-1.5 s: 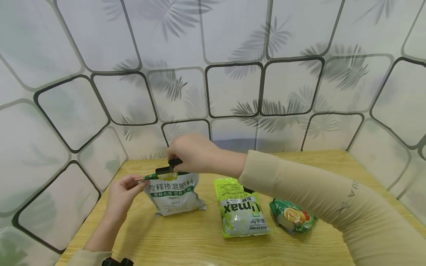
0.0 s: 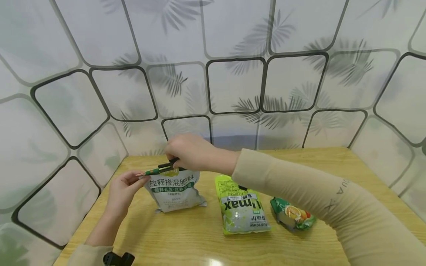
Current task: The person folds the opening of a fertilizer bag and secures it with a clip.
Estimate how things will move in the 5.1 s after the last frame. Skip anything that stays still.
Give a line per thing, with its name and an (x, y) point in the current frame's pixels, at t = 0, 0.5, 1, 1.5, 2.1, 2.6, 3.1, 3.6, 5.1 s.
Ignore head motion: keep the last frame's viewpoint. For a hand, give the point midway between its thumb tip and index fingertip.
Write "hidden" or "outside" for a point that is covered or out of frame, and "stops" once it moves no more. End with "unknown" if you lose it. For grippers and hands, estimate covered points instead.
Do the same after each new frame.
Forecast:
right hand: (174, 167) (173, 165) (170, 167) (167, 169) (165, 170) (165, 169) (165, 170) (167, 172) (186, 170)

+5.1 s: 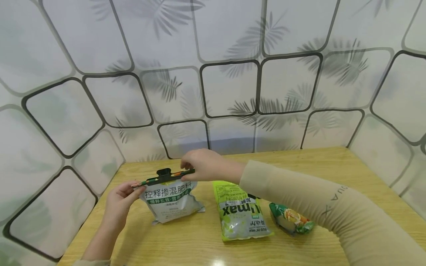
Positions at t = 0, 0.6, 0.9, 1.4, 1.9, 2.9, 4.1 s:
right hand: (182, 175) (185, 177) (187, 180) (192, 183) stops

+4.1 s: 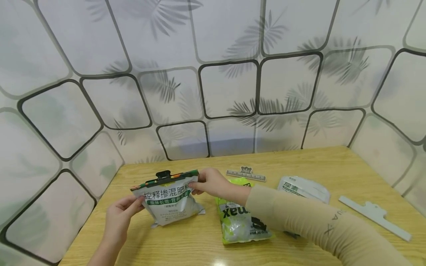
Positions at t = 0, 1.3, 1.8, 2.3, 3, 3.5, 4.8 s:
black bag clip: (164, 179) (165, 172) (168, 170) (173, 174) (177, 176) stops
left hand: (145, 196) (145, 191) (146, 189) (150, 190) (153, 192) (155, 194) (156, 196)
right hand: (188, 186) (186, 188) (187, 187) (188, 190) (189, 195) stops

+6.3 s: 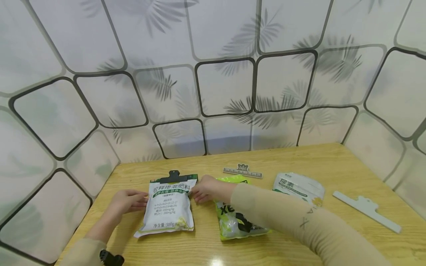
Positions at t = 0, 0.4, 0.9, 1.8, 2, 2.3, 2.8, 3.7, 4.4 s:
left hand: (146, 194) (143, 190) (150, 185) (171, 180) (175, 179) (181, 178) (188, 177) (200, 176) (206, 179)
right hand: (192, 193) (196, 192) (200, 189) (208, 184) (211, 184) (215, 181) (222, 178) (232, 176) (239, 174)

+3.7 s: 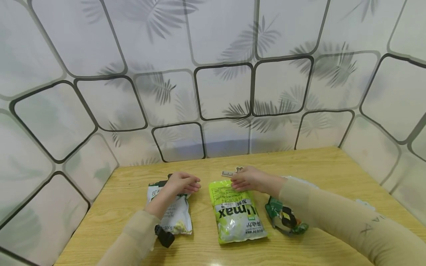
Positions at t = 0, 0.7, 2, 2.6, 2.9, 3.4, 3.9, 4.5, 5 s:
left hand: (198, 179) (204, 182) (207, 192) (210, 194) (211, 195) (212, 195) (213, 195) stops
right hand: (231, 179) (237, 177) (251, 185) stops

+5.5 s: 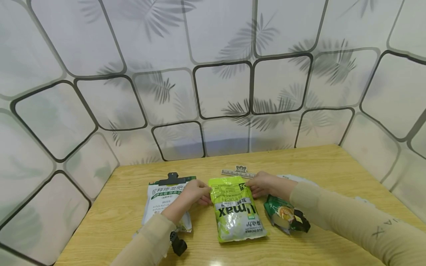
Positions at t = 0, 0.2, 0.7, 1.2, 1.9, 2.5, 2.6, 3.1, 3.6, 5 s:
lime green Umax fertilizer bag: (235, 208) (235, 209) (235, 209) (235, 209) (235, 208) (234, 204) (233, 203) (231, 200) (231, 196) (229, 189)
left hand: (211, 190) (211, 190) (211, 190) (212, 191) (211, 190) (210, 185) (210, 185) (209, 180) (208, 175) (206, 172)
right hand: (248, 185) (246, 186) (246, 187) (245, 188) (245, 187) (244, 183) (244, 182) (243, 177) (244, 174) (246, 169)

